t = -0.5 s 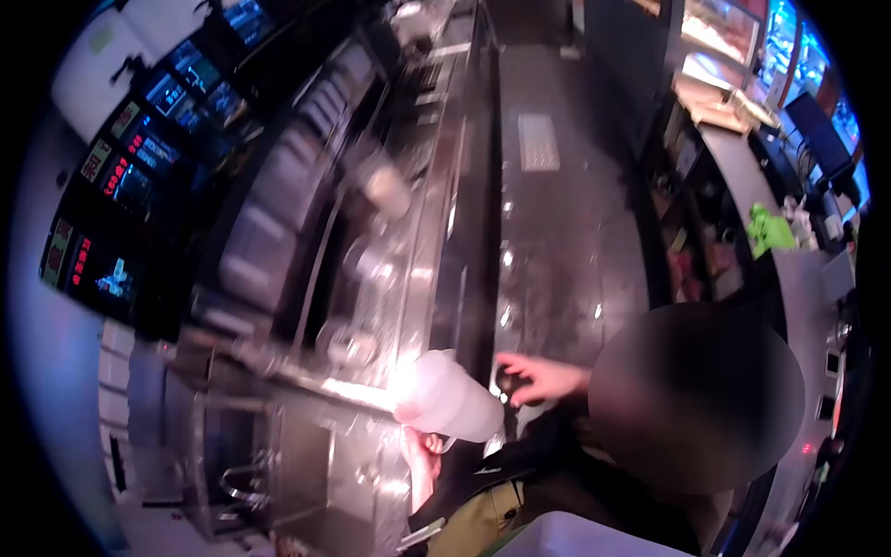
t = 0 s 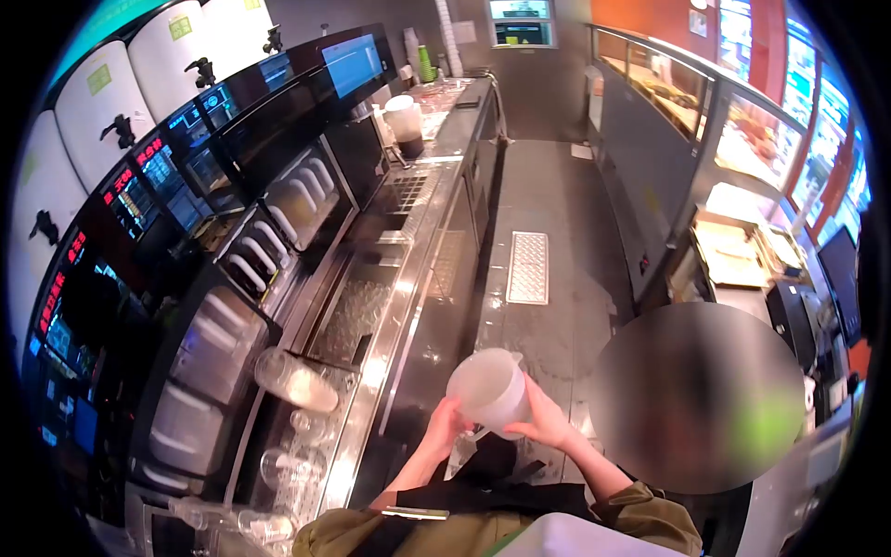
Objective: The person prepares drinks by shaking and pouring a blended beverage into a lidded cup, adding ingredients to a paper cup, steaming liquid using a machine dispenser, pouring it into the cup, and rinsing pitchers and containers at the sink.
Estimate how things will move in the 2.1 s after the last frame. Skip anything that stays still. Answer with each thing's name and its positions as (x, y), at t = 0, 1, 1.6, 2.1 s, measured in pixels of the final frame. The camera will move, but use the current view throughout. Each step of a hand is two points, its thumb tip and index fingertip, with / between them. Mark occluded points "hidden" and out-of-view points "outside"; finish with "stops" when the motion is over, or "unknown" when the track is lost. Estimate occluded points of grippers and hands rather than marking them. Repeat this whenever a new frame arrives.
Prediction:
translucent plastic pitcher: (490, 390) (379, 129) (383, 154) (382, 146)
left hand: (455, 398)/(464, 397) (368, 145)/(363, 156) (385, 181)/(381, 188) (383, 252)/(379, 255)
right hand: (507, 425)/(526, 373) (381, 63)/(382, 49) (441, 122)/(438, 117) (399, 187)/(390, 187)

